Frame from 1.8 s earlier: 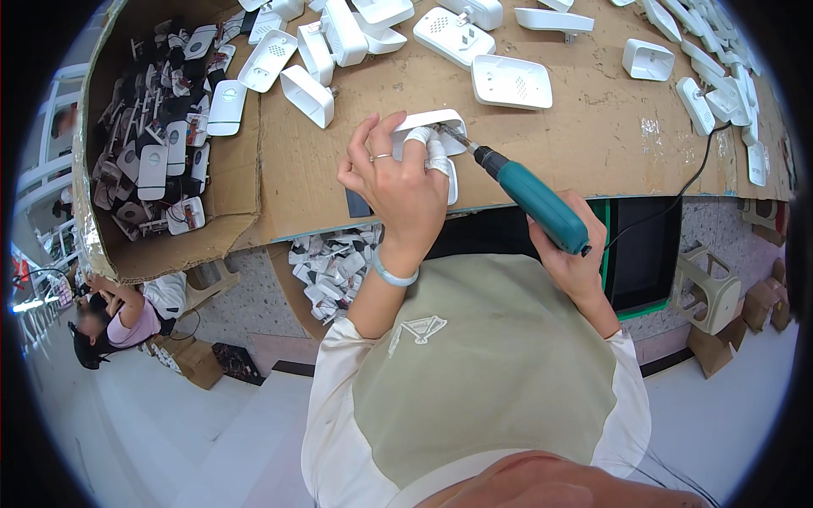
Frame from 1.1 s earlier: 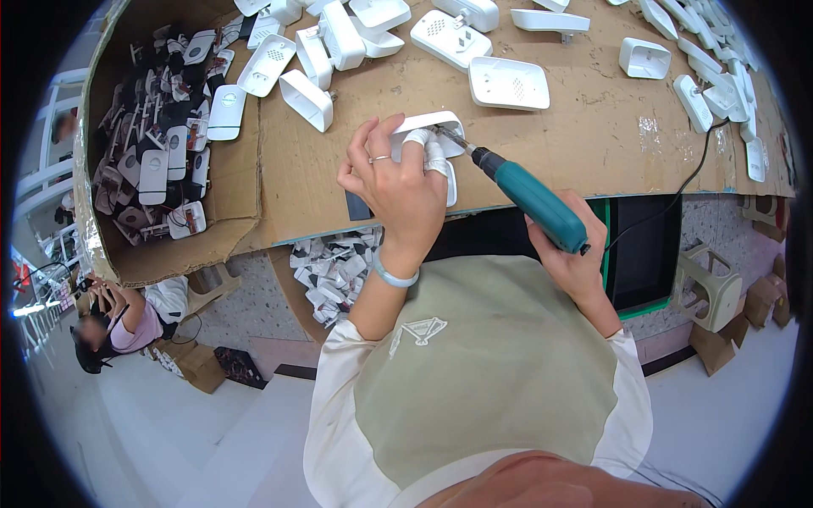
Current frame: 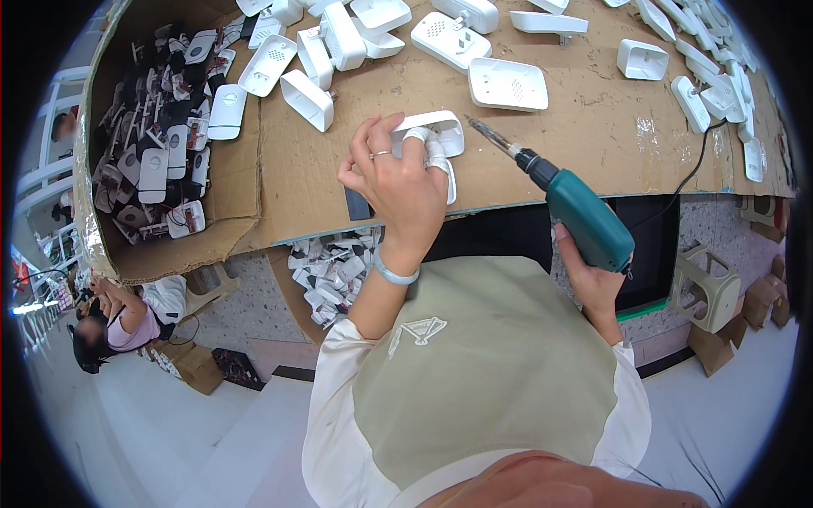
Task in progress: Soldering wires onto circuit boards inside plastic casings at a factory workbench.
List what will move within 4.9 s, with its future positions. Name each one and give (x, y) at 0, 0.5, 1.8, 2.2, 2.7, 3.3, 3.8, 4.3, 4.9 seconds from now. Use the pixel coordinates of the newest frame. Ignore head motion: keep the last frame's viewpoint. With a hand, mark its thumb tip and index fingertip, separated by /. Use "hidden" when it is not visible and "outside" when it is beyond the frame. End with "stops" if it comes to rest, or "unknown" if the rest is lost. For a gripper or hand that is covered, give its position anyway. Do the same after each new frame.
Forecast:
teal soldering gun: (579, 213) (584, 216) (632, 178) (615, 169) (610, 165) (620, 167) (601, 167) (540, 184) (499, 172)
white plastic casing: (306, 99) (306, 99) (306, 99) (306, 99) (307, 98) (374, 116) (374, 116) (374, 116) (375, 107)
white faceplate with wired circuit board: (226, 112) (226, 112) (226, 112) (222, 114) (242, 169) (242, 169) (283, 180) (353, 182) (378, 148)
left hand: (418, 160)/(419, 153) (423, 154)/(417, 142) (345, 288)/(336, 287) (232, 122)/(209, 127) (336, 141)/(310, 122) (312, 132)/(273, 143) (291, 168)/(277, 163) (386, 164)/(375, 155) (395, 139)/(377, 135)
right hand: (556, 228)/(565, 213) (558, 229)/(569, 214) (597, 196)/(609, 175) (577, 189)/(588, 168) (573, 186)/(584, 163) (580, 186)/(591, 165) (563, 192)/(574, 166) (521, 204)/(531, 191) (500, 195)/(508, 178)

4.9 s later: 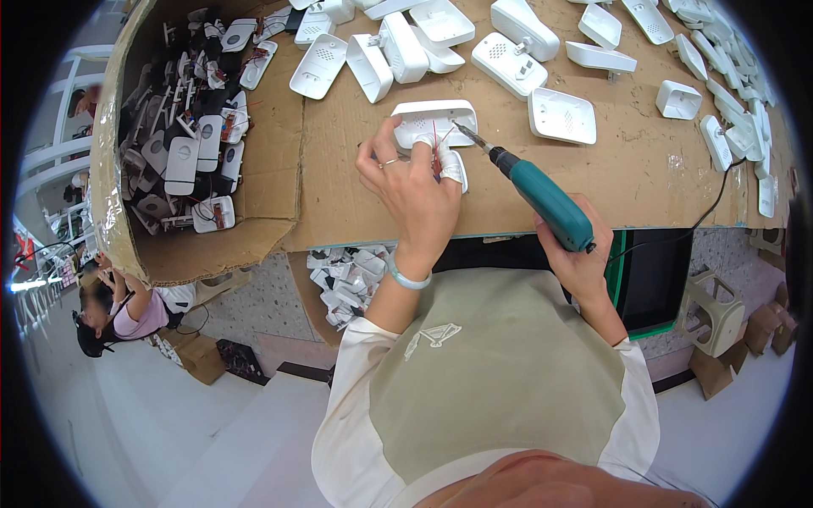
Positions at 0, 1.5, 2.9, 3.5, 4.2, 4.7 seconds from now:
teal soldering gun: (544, 198) (536, 197) (566, 218) (564, 209) (554, 200) (538, 190)
left hand: (445, 155)/(428, 149) (438, 162)/(431, 154) (445, 173)/(448, 150) (461, 169)/(440, 141) (440, 140)/(434, 127) (436, 142)/(432, 129)
right hand: (542, 220)/(552, 205) (538, 224)/(547, 209) (553, 235)/(564, 222) (552, 230)/(561, 216) (548, 221)/(559, 205) (537, 214)/(545, 195)

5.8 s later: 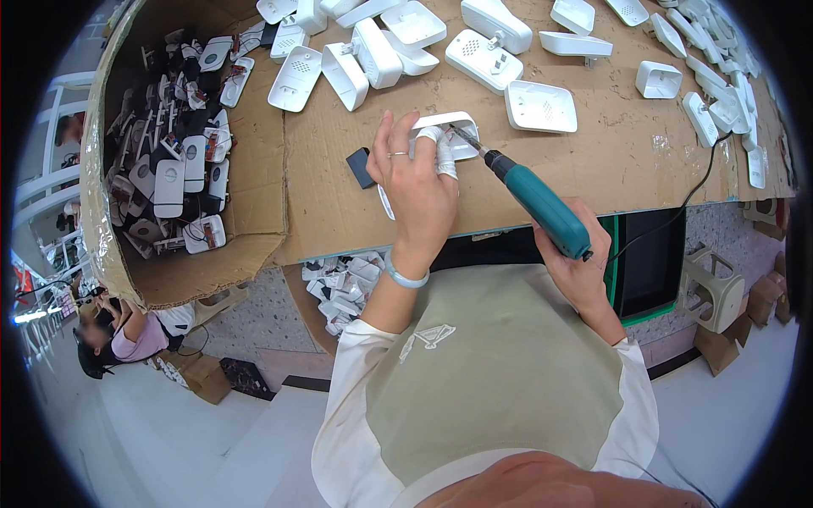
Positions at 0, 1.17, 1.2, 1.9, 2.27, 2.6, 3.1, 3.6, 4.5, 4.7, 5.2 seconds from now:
teal soldering gun: (541, 204) (540, 206) (540, 206) (564, 213) (575, 215) (617, 206) (607, 189) (606, 200) (651, 209) (643, 198) (650, 179)
white plastic casing: (443, 133) (443, 133) (443, 133) (444, 133) (444, 129) (403, 252) hidden hidden hidden hidden hidden
white faceplate with wired circuit board: (391, 199) (391, 199) (391, 199) (391, 199) (393, 197) (404, 289) hidden hidden hidden hidden hidden
white plastic casing: (376, 53) (376, 53) (376, 53) (376, 53) (376, 53) (376, 53) (376, 53) (381, 47) (472, 148) (472, 170) (469, 147)
white plastic casing: (344, 76) (344, 76) (344, 76) (344, 76) (344, 76) (344, 76) (344, 76) (339, 86) (376, 84) (378, 90) (378, 90)
white plastic casing: (417, 60) (417, 60) (417, 60) (417, 60) (417, 60) (417, 60) (417, 60) (417, 60) (454, 89) (448, 93) (448, 93)
left hand: (435, 147)/(432, 137) (431, 165)/(437, 139) (431, 165)/(437, 139) (432, 162)/(434, 143) (438, 144)/(430, 137) (403, 254)/(405, 230) (355, 299)/(351, 294) (390, 64)/(367, 42) (461, 153)/(419, 87) (457, 168)/(400, 104) (449, 160)/(449, 134)
right hand: (541, 229)/(548, 211) (541, 230)/(550, 214) (541, 231)/(550, 214) (550, 233)/(561, 219) (556, 233)/(568, 218) (586, 226)/(599, 205) (577, 211)/(589, 194) (582, 217)/(593, 204) (617, 218)/(630, 203) (607, 211)/(620, 194) (615, 193)/(622, 176)

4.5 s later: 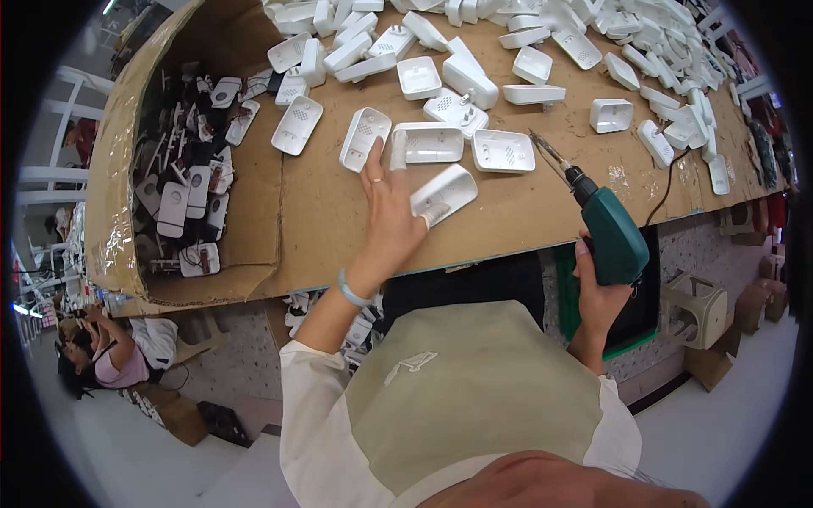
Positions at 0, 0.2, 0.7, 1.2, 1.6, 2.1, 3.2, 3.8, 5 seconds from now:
teal soldering gun: (608, 231) (600, 223) (605, 205) (612, 211) (607, 198) (610, 209) (596, 233) (556, 260) (512, 245)
white plastic casing: (445, 194) (444, 214) (442, 194) (438, 194) stops
white faceplate with wired circuit board: hidden hidden hidden hidden hidden hidden (379, 258) (400, 266) (444, 256)
bunch of wired white faceplates: (184, 199) (184, 199) (184, 199) (188, 198) (230, 168) (300, 163) stops
left hand: (436, 201)/(401, 142) (433, 214)/(384, 156) (426, 207)/(426, 184) (180, 155)/(157, 188) (255, 174)/(217, 188) (382, 199)/(340, 191) (374, 229)/(367, 216) (409, 264)/(405, 252) (422, 223)/(413, 223)
right hand: (578, 244)/(589, 230) (569, 240)/(579, 224) (574, 223)/(579, 207) (582, 227)/(587, 209) (577, 214)/(581, 199) (579, 228)/(587, 211) (563, 250)/(573, 232) (537, 278)/(544, 262) (510, 262)/(516, 248)

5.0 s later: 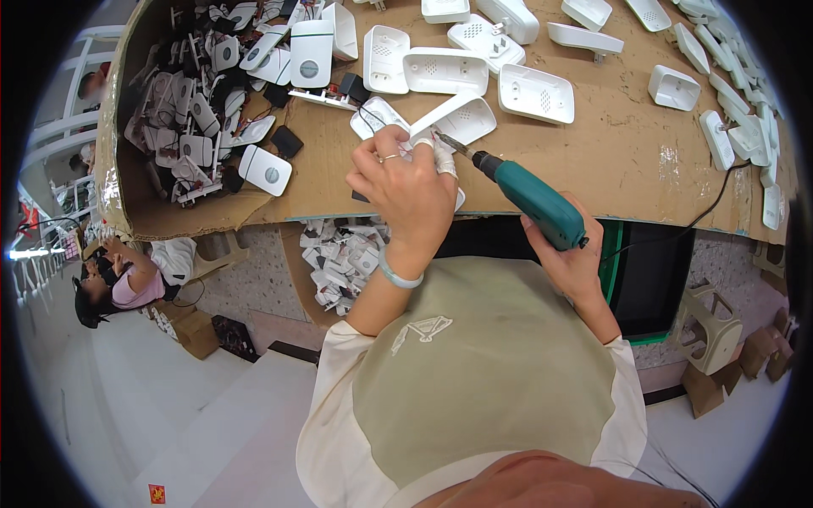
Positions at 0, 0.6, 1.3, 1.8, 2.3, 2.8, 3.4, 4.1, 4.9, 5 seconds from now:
teal soldering gun: (533, 201) (579, 218) (554, 206) (533, 198) (531, 198) (529, 200) (558, 213) (560, 211) (541, 195) (541, 195)
white faceplate with wired circuit board: (455, 197) (453, 192) (458, 191) (457, 195) (458, 194) (459, 195) (460, 196) (455, 192) (466, 184) (466, 183)
left hand: (436, 157)/(424, 155) (449, 168)/(442, 155) (433, 163)/(422, 156) (426, 165)/(421, 160) (428, 166)/(422, 158) (429, 163)/(422, 157) (428, 161)/(421, 153) (437, 164)/(424, 158) (436, 150)/(426, 136) (435, 143)/(426, 133)
right hand: (528, 219)/(537, 206) (554, 232)/(565, 218) (541, 224)/(551, 209) (530, 218)/(538, 201) (532, 221)/(539, 203) (534, 225)/(541, 206) (543, 231)/(553, 217) (543, 229)/(555, 219) (530, 214)/(539, 203) (530, 214)/(539, 203)

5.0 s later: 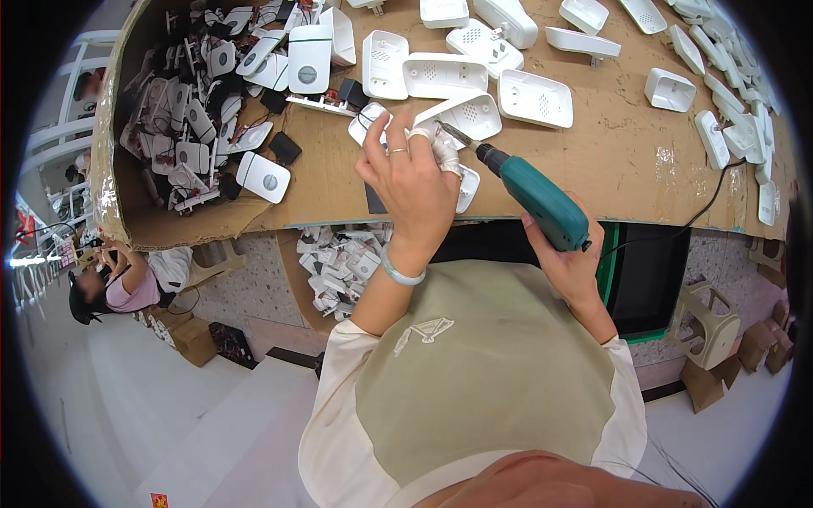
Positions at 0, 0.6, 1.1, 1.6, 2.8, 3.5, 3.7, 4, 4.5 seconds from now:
teal soldering gun: (540, 198) (544, 201) (535, 198) (533, 198) (585, 220) (630, 222) (627, 220) (637, 225) (652, 242)
white plastic casing: (459, 121) (464, 123) (462, 123) (463, 123) (457, 116) (283, 257) (321, 265) hidden hidden
white plastic casing: (445, 75) (445, 75) (445, 75) (445, 75) (445, 75) (445, 75) (445, 75) (445, 75) (452, 108)
white faceplate with wired circuit board: (465, 188) (467, 190) (466, 190) (465, 189) (464, 185) (327, 275) hidden hidden hidden
left hand: (434, 148)/(425, 138) (438, 143)/(432, 135) (440, 152)/(431, 130) (439, 155)/(432, 129) (437, 137)/(427, 134) (288, 266)/(295, 256) (324, 278)/(322, 278) (324, 249)/(318, 252) (417, 112)/(429, 94)
right hand: (529, 217)/(538, 207) (533, 220)/(541, 207) (529, 220)/(538, 204) (532, 216)/(539, 210) (559, 235)/(570, 220) (593, 235)/(609, 211) (590, 235)/(606, 210) (597, 235)/(614, 214) (610, 245)/(633, 224)

